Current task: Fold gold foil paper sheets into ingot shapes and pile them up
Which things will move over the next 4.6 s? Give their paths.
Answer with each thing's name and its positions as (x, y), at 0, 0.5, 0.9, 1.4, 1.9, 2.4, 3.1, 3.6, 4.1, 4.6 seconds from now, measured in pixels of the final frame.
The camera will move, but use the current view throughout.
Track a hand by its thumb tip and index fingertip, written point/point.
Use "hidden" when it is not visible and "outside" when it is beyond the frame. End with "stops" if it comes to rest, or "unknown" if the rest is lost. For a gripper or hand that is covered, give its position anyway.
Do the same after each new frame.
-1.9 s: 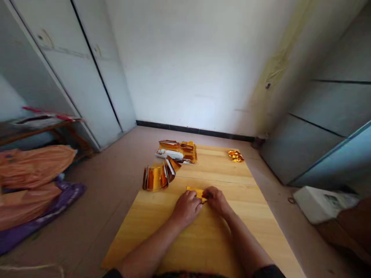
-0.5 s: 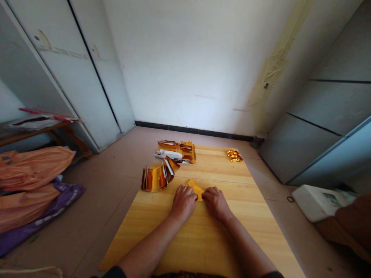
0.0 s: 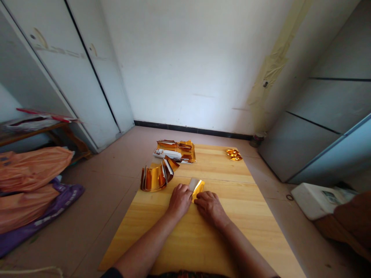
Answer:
left hand: (191, 195)/(193, 197) (189, 199)/(193, 201) (189, 202)/(194, 201) (187, 203)/(193, 202) (185, 203)/(193, 201) (187, 205)/(195, 201) (188, 205)/(194, 203) (187, 205)/(194, 202) (191, 201)/(191, 203) (185, 192)/(185, 195)
right hand: (198, 205)/(193, 204) (196, 203)/(194, 203) (195, 193)/(197, 198) (195, 192)/(196, 196) (194, 191)/(196, 195) (194, 191)/(196, 193) (199, 195)/(198, 193) (204, 190)/(202, 189) (199, 189)/(196, 189) (195, 202)/(195, 205)

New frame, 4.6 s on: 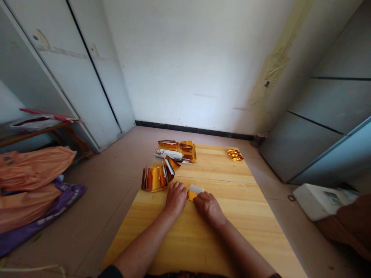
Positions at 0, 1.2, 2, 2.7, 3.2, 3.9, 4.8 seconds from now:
left hand: (187, 192)/(186, 195) (189, 198)/(191, 197) (186, 206)/(192, 201) (188, 205)/(190, 204) (189, 206)/(196, 199) (190, 206)/(196, 200) (187, 193)/(189, 192)
right hand: (196, 202)/(196, 205) (202, 198)/(200, 199) (199, 192)/(202, 194) (196, 195)/(201, 193) (198, 194)/(201, 191) (202, 194)/(201, 188) (191, 200)/(190, 198)

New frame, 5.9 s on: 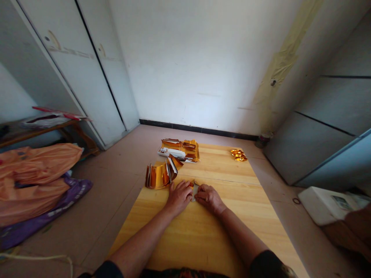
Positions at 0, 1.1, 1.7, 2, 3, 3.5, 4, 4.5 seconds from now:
left hand: (190, 195)/(192, 196) (189, 198)/(191, 196) (189, 198)/(191, 197) (189, 198)/(192, 197) (191, 196)/(194, 188) (192, 198)/(195, 187) (193, 200)/(194, 192) (195, 198)/(194, 191)
right hand: (196, 197)/(196, 200) (197, 194)/(197, 196) (195, 194)/(196, 195) (194, 193)/(196, 194) (196, 193)/(194, 193) (197, 193)/(196, 193) stops

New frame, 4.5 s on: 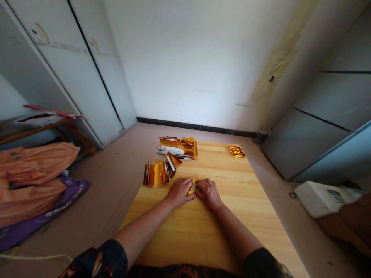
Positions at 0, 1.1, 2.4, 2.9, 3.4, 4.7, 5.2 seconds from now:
left hand: (193, 195)/(193, 188) (191, 195)/(194, 193) (191, 197)/(195, 195) (190, 194)/(194, 194) (193, 193)/(193, 192) (190, 183)/(197, 178) (192, 184)/(198, 183)
right hand: (196, 191)/(195, 188) (197, 196)/(196, 183) (200, 197)/(199, 200) (199, 197)/(199, 199) (201, 195)/(201, 196) (208, 187)/(207, 188) (207, 189)/(205, 190)

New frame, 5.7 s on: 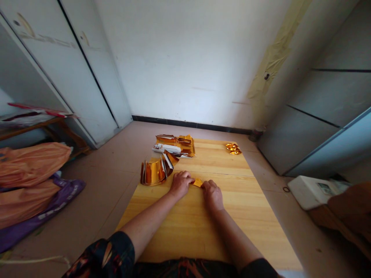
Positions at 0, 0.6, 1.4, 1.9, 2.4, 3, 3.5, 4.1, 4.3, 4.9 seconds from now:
left hand: (190, 182)/(195, 182) (189, 180)/(193, 183) (186, 181)/(192, 182) (187, 182)/(192, 180) (191, 181)/(193, 179) (192, 182)/(189, 184) (191, 182)/(187, 188) (190, 182)/(189, 188) (193, 185)/(195, 184) (194, 184)/(193, 187)
right hand: (206, 187)/(203, 188) (197, 190)/(194, 187) (203, 193)/(199, 191) (204, 190)/(201, 192) (198, 185)/(200, 186) stops

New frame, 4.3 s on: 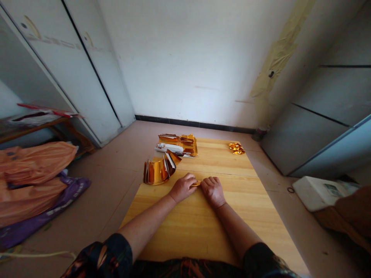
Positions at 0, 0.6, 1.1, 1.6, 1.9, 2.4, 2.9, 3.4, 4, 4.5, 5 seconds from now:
left hand: (195, 185)/(197, 184) (196, 184)/(196, 187) (195, 183)/(192, 188) (196, 186)/(192, 189) (196, 188)/(192, 191) (191, 197)/(197, 190) (192, 201)/(198, 189) (187, 203)/(193, 191) (185, 204)/(191, 192) (184, 203)/(190, 192) (187, 191)/(191, 182)
right hand: (202, 183)/(203, 188) (202, 183)/(203, 188) (200, 183)/(202, 188) (201, 188)/(202, 190) (203, 191)/(202, 190) (204, 186)/(202, 188) (200, 187)/(202, 186) (206, 187)/(201, 187) (194, 188)/(201, 186) (192, 187)/(201, 183) (203, 188)/(202, 188)

